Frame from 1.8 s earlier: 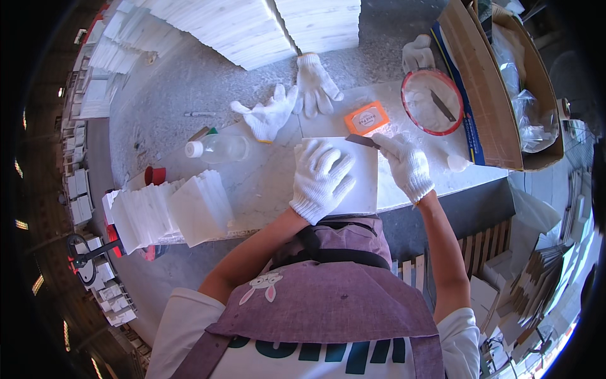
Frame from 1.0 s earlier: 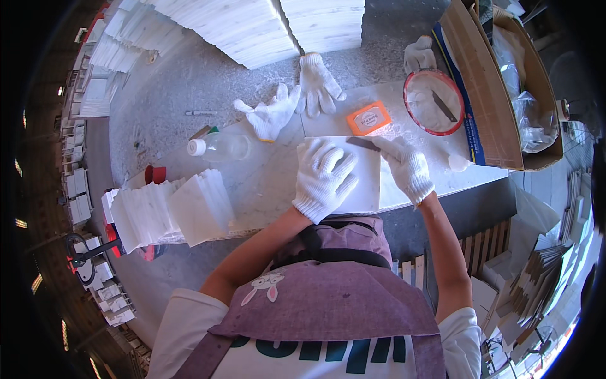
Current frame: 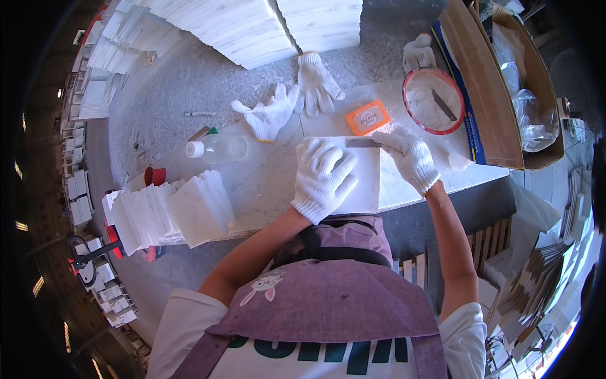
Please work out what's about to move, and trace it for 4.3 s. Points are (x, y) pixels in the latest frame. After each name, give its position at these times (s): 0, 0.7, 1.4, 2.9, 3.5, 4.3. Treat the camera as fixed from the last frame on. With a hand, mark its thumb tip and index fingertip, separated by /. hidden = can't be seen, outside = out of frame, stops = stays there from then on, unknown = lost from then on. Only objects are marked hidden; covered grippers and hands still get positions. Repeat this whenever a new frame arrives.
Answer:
steel scraper blade: (364, 142) (387, 154) (349, 175) (396, 195) (389, 204) (391, 197)
left hand: (351, 178)/(353, 159) (353, 178)/(354, 159) (360, 184)/(356, 190) (376, 175)/(383, 153) (332, 164)/(329, 141) (336, 148)/(331, 133)
right hand: (387, 145)/(378, 136) (403, 166)/(397, 152) (359, 210)/(368, 182) (393, 214)/(389, 210) (387, 219)/(390, 206) (383, 210)/(383, 205)

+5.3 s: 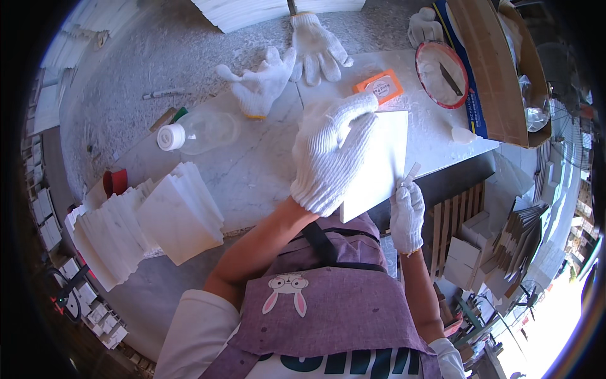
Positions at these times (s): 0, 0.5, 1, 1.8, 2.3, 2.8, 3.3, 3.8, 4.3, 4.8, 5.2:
square white marble tile: (373, 163) (357, 158) (360, 157) (358, 158) stops
steel scraper blade: (411, 175) (397, 171) (394, 112) (367, 114) (374, 119) (399, 95) (383, 89) (370, 93) (391, 79) (380, 76) (380, 82)
dark steel scraper blade: (451, 79) (451, 79) (451, 79) (451, 79) (451, 79) (451, 79) (446, 77) (446, 82) (414, 76) (379, 78) (378, 70)
left hand: (367, 124)/(367, 107) (332, 120)/(328, 106) (354, 139)/(358, 121) (350, 142)/(356, 129) (350, 141)/(355, 128) (406, 126)/(401, 118) (378, 113)/(375, 105) (366, 119)/(365, 110) (388, 92)/(379, 93) (382, 86)/(376, 94) (379, 84)/(376, 91)
right hand: (403, 187)/(399, 182) (395, 189)/(392, 181) (412, 130)/(405, 115) (394, 118)/(384, 106) (399, 125)/(390, 111) (410, 128)/(411, 102) (460, 84)/(460, 79) (454, 83)/(456, 83) (425, 98)/(424, 83) (393, 96)/(387, 83) (390, 90)/(382, 76)

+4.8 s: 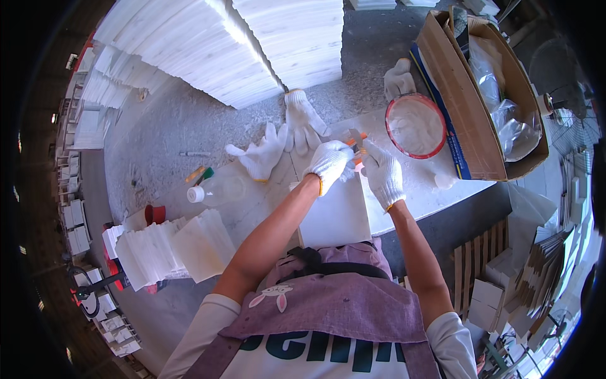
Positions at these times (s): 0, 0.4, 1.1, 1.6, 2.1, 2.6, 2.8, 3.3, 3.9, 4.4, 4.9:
steel scraper blade: (355, 140) (355, 145) (357, 134) (357, 133) (353, 131) (352, 132) (351, 134) (357, 137) (357, 152) (352, 148) (336, 167)
dark steel scraper blade: (358, 140) (356, 133) (355, 131) (352, 130) (340, 133) (343, 134) (352, 132) (358, 129) (354, 155) (378, 142) (418, 141)
left hand: (355, 149)/(354, 155) (352, 147)/(353, 153) (346, 147)/(349, 150) (346, 147)/(348, 147) (344, 144)/(345, 146) (344, 145)/(345, 146) (345, 145)/(346, 147) (344, 147)/(342, 143) (340, 165)/(340, 160) (341, 159)/(339, 152) (317, 187)/(314, 176)
right hand: (369, 156)/(365, 144) (365, 151)/(360, 139) (363, 151)/(360, 137) (365, 145)/(363, 130) (356, 150)/(356, 136) (358, 151)/(356, 139) (362, 148)/(360, 135) (370, 148)/(369, 134) (368, 168)/(362, 156) (388, 161)/(388, 146) (426, 143)/(424, 142)

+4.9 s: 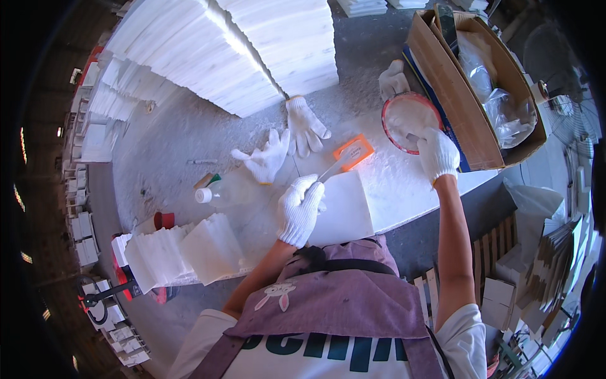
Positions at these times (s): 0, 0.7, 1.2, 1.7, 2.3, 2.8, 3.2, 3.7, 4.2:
steel scraper blade: (337, 166) (396, 222) (410, 245) (401, 209) (355, 165) (349, 167) (411, 188) (336, 245) (363, 240)
left hand: (320, 186)/(316, 176) (371, 231)/(372, 225) (358, 208)/(361, 186) (357, 224)/(363, 208) (336, 232)/(341, 220) (335, 232)/(341, 220) (321, 214)/(322, 200) (318, 194)/(319, 180) (309, 192)/(313, 183)
right hand: (423, 139)/(422, 139) (380, 233)/(370, 226) (395, 253)/(386, 246) (394, 229)/(396, 211) (373, 171)/(367, 161) (369, 169)/(362, 162) (409, 209)/(410, 195) (347, 254)/(345, 245) (359, 253)/(355, 249)

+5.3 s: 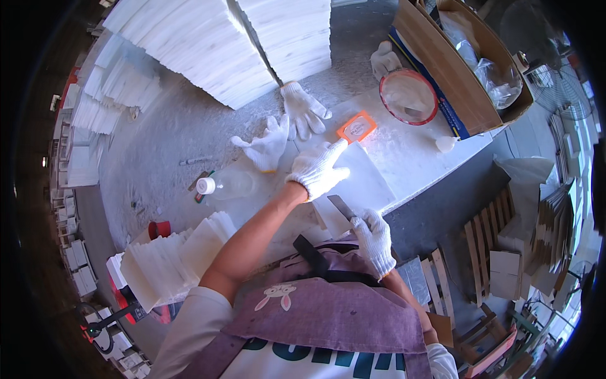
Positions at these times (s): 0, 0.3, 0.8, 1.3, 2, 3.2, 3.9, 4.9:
square white marble tile: (347, 185) (350, 185) (360, 133) (370, 136) (356, 135) (340, 113) (365, 104) (383, 111)
steel scraper blade: (341, 207) (336, 208) (430, 186) (372, 154) (412, 127) (401, 108) (417, 99) (413, 104)
left hand: (344, 172)/(345, 143) (359, 175)/(388, 157) (353, 120)/(352, 113) (345, 156)/(345, 140) (328, 115)/(321, 113) (313, 88)/(312, 87) (345, 78)/(344, 86) (369, 86)/(368, 93)
right hand: (355, 220)/(354, 218) (354, 220)/(355, 216) (428, 193)/(419, 182) (383, 162)/(379, 157) (430, 140)/(420, 131) (416, 111)/(415, 108) (437, 106)/(432, 102) (432, 110)/(430, 103)

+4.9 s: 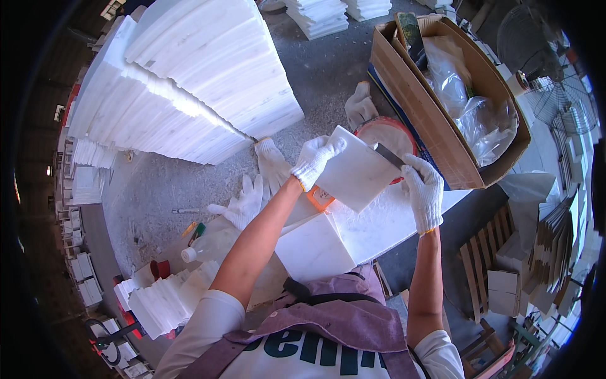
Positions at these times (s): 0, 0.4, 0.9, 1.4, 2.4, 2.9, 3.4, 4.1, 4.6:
square white marble tile: (355, 169) (355, 169) (355, 170) (353, 170) (338, 174) (331, 173) (322, 167) stops
steel scraper blade: (389, 156) (390, 156) (391, 157) (396, 155) (390, 173) (390, 173) hidden hidden hidden
small white squeeze bottle: (424, 199) (424, 199) (424, 199) (424, 199) (424, 199) (426, 200) (383, 168) (346, 154) (345, 152)
left hand: (339, 142)/(339, 149) (342, 142)/(340, 149) (341, 144)/(339, 151) (338, 145)/(338, 149) (319, 141)/(321, 146) (314, 145)/(316, 149) (301, 141)/(304, 146) stops
right hand: (405, 168)/(405, 159) (406, 167)/(406, 158) (406, 170)/(405, 160) (411, 170)/(412, 160) (417, 217)/(426, 212) (422, 201)/(432, 198) (385, 180)/(396, 158) (349, 152)/(353, 139) (347, 150)/(351, 140)

